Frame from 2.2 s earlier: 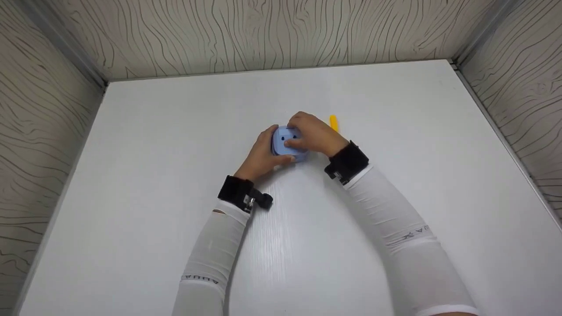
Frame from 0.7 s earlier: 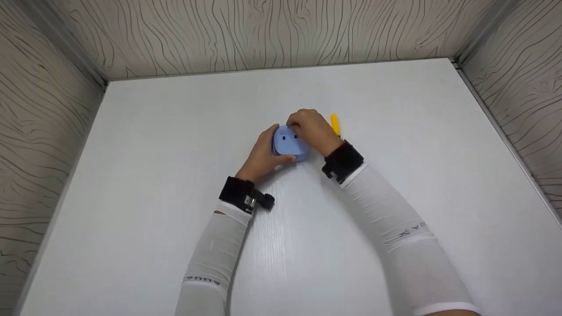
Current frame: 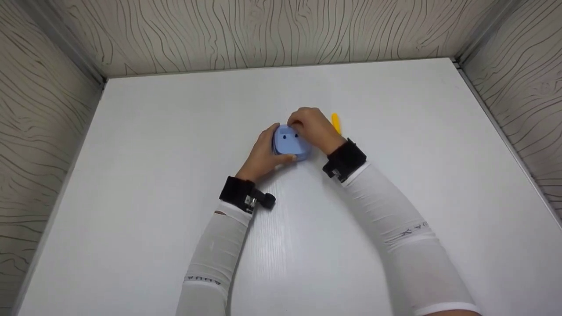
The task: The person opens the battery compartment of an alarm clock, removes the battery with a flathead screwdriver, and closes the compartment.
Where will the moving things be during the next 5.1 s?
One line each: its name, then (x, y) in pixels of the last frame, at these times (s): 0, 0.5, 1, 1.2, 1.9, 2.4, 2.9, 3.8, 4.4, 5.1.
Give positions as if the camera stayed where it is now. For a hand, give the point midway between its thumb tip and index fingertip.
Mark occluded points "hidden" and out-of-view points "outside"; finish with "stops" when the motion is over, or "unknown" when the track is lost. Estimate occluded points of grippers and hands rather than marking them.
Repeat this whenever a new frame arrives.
light blue battery cover: (290, 130) (291, 128) (297, 125) (302, 124) (323, 116) (335, 113) (346, 110) (360, 98) (366, 97) (371, 100)
right hand: (297, 133) (299, 130) (306, 127) (310, 125) (330, 119) (343, 117) (353, 112) (370, 100) (376, 98) (382, 101)

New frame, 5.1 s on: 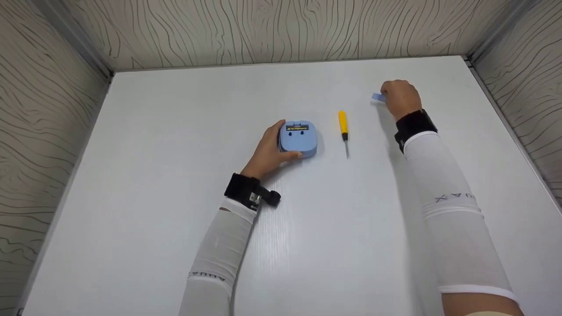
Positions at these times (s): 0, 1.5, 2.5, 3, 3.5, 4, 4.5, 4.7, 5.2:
right hand: (390, 99) (390, 104) (388, 107) (387, 107) (388, 107) (389, 105) (387, 102) (381, 98) (361, 102)

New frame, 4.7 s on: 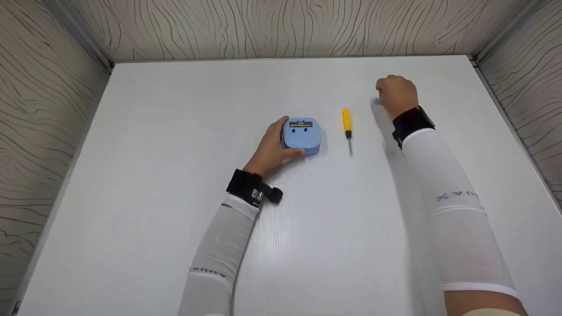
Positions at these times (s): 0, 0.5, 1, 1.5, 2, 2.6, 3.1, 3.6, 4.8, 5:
right hand: (386, 97) (365, 100) (356, 105) (351, 111) (347, 115) (345, 118) (350, 121) (351, 119) (349, 114) (349, 113)

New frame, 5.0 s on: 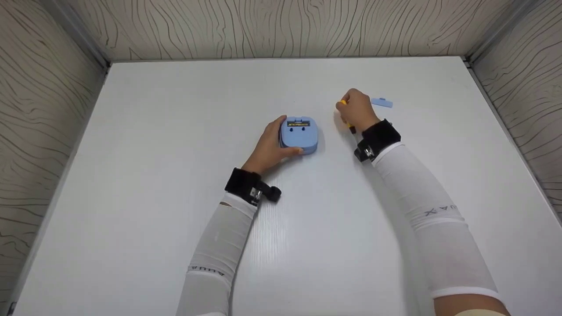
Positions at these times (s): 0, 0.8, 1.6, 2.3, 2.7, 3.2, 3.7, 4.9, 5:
yellow-handled screwdriver: (351, 126) (354, 126) (353, 114) (337, 107) (329, 105) (324, 106) (319, 108) stops
right hand: (346, 112) (349, 108) (359, 88) (359, 83) (355, 84) (347, 88) (338, 93) (324, 94) (327, 93)

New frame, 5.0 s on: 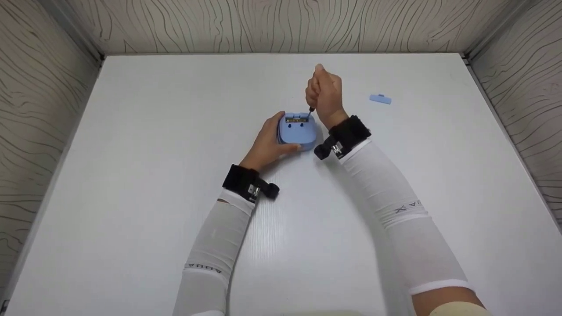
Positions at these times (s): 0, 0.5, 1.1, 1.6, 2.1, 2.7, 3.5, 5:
yellow-handled screwdriver: (313, 104) (316, 105) (317, 105) (325, 104) (331, 107) stops
right hand: (327, 89) (335, 89) (339, 89) (353, 88) (364, 95) stops

